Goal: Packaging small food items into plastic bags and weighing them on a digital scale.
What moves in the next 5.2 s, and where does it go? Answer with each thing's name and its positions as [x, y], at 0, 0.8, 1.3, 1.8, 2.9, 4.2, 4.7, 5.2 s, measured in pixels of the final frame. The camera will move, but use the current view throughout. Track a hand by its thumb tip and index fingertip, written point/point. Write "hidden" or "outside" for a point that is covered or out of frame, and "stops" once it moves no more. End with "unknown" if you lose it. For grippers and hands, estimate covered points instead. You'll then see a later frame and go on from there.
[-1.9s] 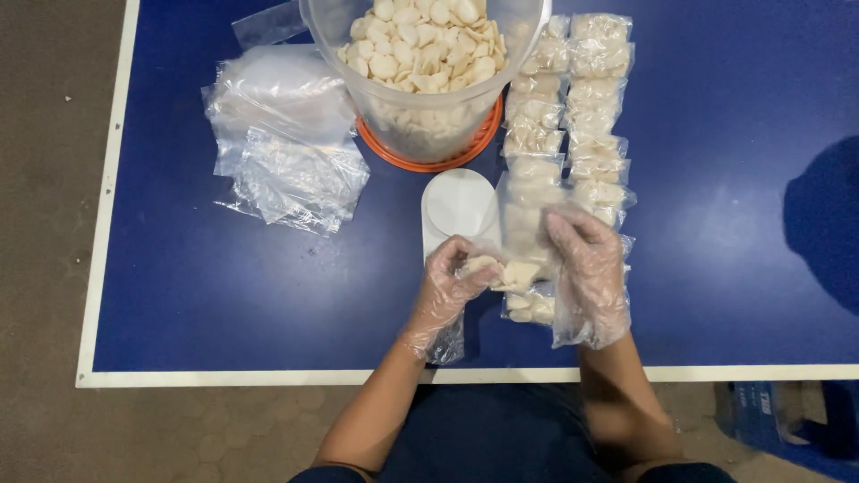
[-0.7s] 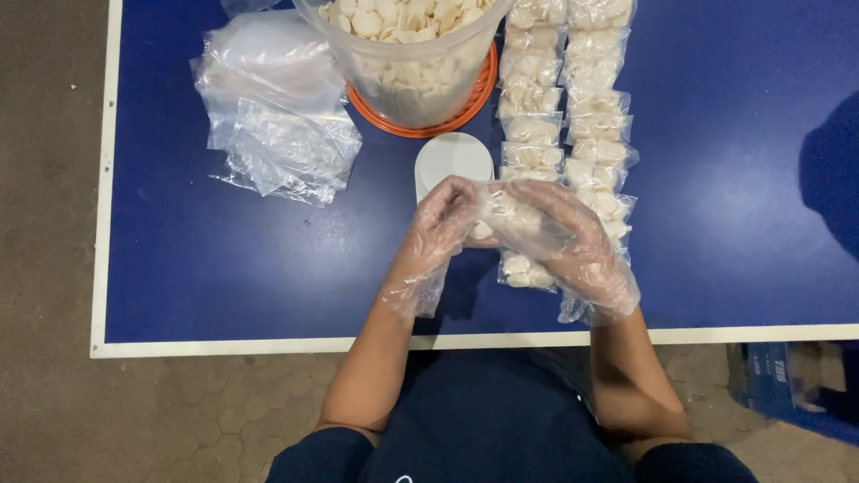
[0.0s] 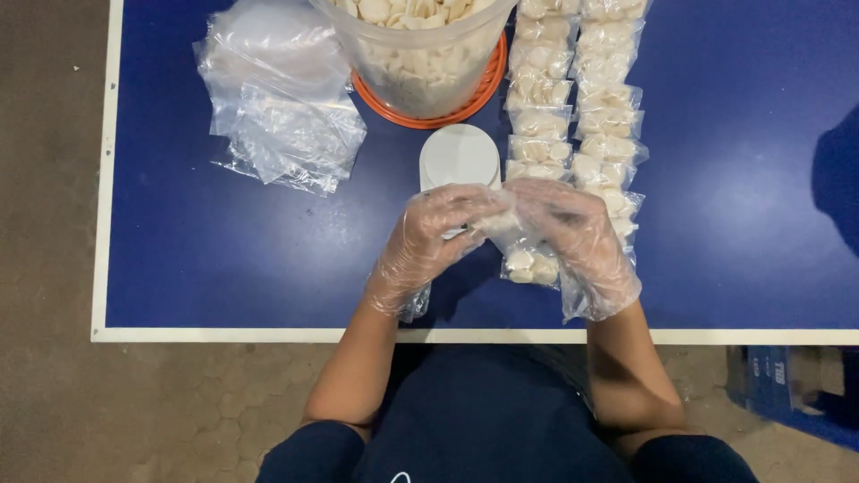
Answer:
small clear bag filled with crackers: [499, 219] [489, 215] [489, 180] [466, 171] [467, 174] [488, 194] [521, 218] [522, 239]
left hand: [496, 229]/[502, 209] [478, 204]/[483, 192] [487, 187]/[478, 169] [446, 154]/[433, 147] [354, 166]/[357, 204] [483, 197]/[507, 182] [540, 239]/[529, 205] [540, 254]/[531, 209]
right hand: [513, 222]/[514, 192] [496, 225]/[491, 191] [543, 190]/[550, 157] [720, 179]/[742, 162] [711, 219]/[713, 238] [697, 196]/[707, 227] [636, 219]/[625, 218] [559, 224]/[553, 225]

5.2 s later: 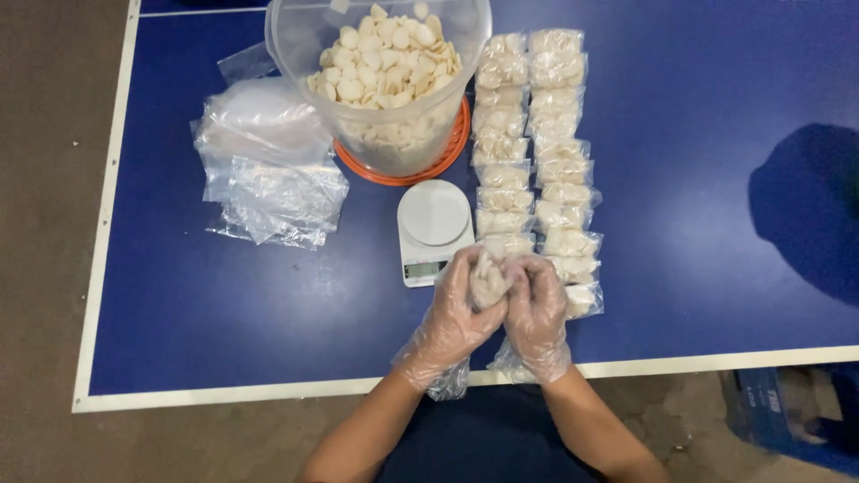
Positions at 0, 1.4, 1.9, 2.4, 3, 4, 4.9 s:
small clear bag filled with crackers: [489, 279] [468, 243] [470, 257] [472, 251] [476, 272] [468, 247] [475, 231]
left hand: [504, 293]/[493, 252] [504, 243]/[482, 229] [475, 238]/[480, 255] [481, 231]/[478, 250] [453, 230]/[483, 255] [472, 253]/[480, 238] [480, 260]/[472, 211]
right hand: [520, 264]/[515, 265] [492, 196]/[493, 215] [513, 207]/[504, 228] [521, 209]/[495, 218] [493, 219]/[485, 236] [488, 228]/[477, 233] [461, 314]/[445, 233]

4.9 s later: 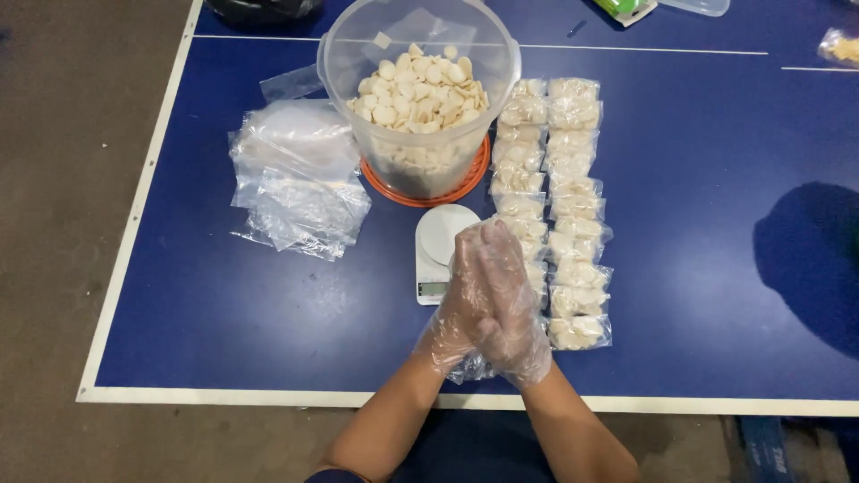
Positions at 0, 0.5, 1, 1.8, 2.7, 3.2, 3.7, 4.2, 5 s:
small clear bag filled with crackers: [498, 253] [502, 243] [537, 138] [525, 132] stops
clear plastic bag: hidden hidden hidden hidden [340, 214] [342, 222] [339, 220] [373, 212] [487, 198]
crumpled bunch of clear plastic: [305, 216] [305, 216] [305, 216] [305, 216] [326, 216] [327, 226] [315, 253] [330, 228] [330, 228]
left hand: [499, 282]/[494, 236] [506, 262]/[515, 237] [400, 244]/[393, 229] [375, 221]/[374, 216] [328, 202]/[327, 199] [323, 207]/[322, 206] [326, 204]/[328, 202] [335, 208]/[349, 203] [447, 219]/[455, 211]
right hand: [486, 326]/[477, 248] [500, 259]/[515, 207] [547, 150]/[554, 127] [635, 120]/[638, 111] [687, 246]/[682, 245] [700, 212]/[688, 209] [360, 220]/[353, 177] [380, 214]/[392, 166] [511, 213]/[528, 176]

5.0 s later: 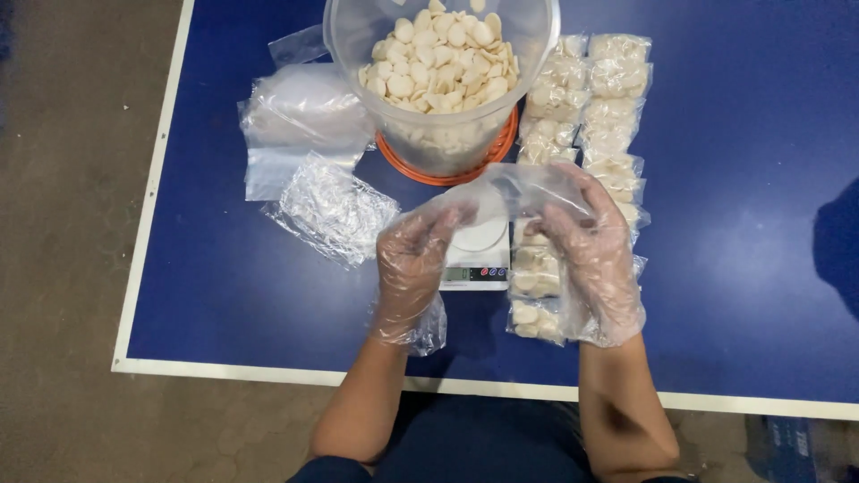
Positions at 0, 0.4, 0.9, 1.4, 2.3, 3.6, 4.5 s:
clear plastic bag: [507, 192] [553, 216] [576, 232] [553, 235] [491, 317] [477, 382] [454, 243]
left hand: [462, 218]/[471, 207] [479, 227]/[486, 228] [497, 257]/[510, 256] [489, 263]/[513, 258] [504, 275]/[519, 262] [509, 339]/[526, 345] [470, 282]/[458, 244]
right hand: [534, 209]/[556, 164] [625, 196]/[641, 180] [677, 185]/[713, 150] [590, 252]/[681, 145] [526, 266]/[534, 246] [524, 404]/[479, 367] [519, 241]/[507, 243]

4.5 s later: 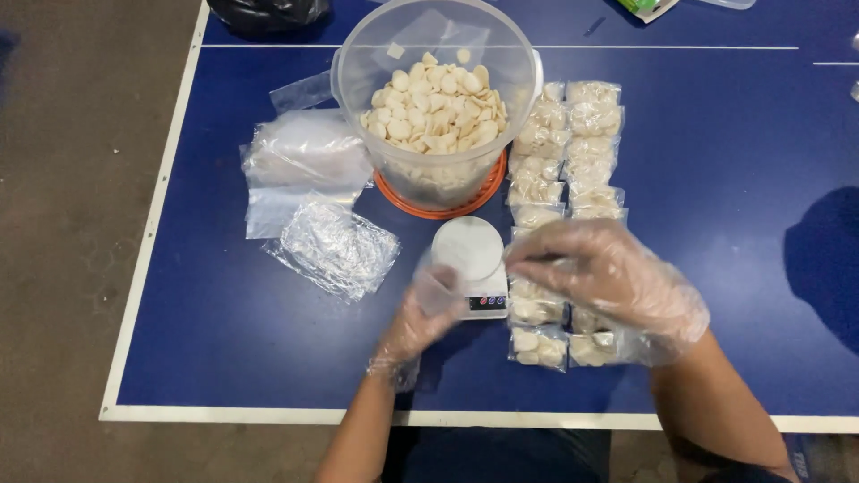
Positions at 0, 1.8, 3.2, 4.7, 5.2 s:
clear plastic bag: [456, 272] [400, 207] [402, 213] stops
left hand: [471, 311]/[459, 274] [420, 210]/[389, 194] [422, 218]/[391, 197] [429, 219]/[399, 196] [426, 224]/[392, 195]
right hand: [522, 267]/[510, 269] [397, 46]/[403, 51] [454, 141]/[441, 130] [415, 197]/[397, 182] [436, 132]/[403, 94]

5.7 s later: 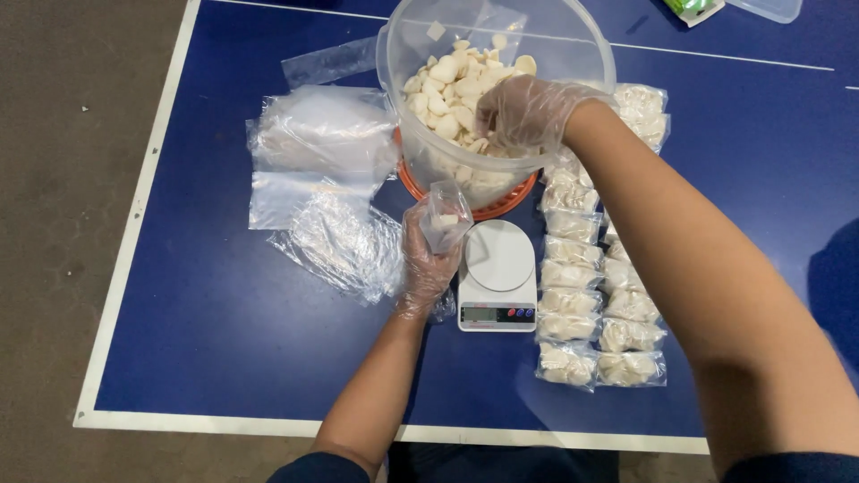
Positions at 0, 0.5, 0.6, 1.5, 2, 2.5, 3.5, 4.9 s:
small handful of white crackers: hidden [507, 108] [488, 163] [453, 220] [438, 227] [442, 228] [448, 225] [452, 232]
right hand: [511, 137]/[482, 139] [493, 125]/[484, 103] [483, 173]/[469, 146] [461, 209]/[458, 187] [455, 390]/[423, 379] [470, 320]/[456, 306] [482, 144]/[492, 117] [483, 218]/[458, 194]

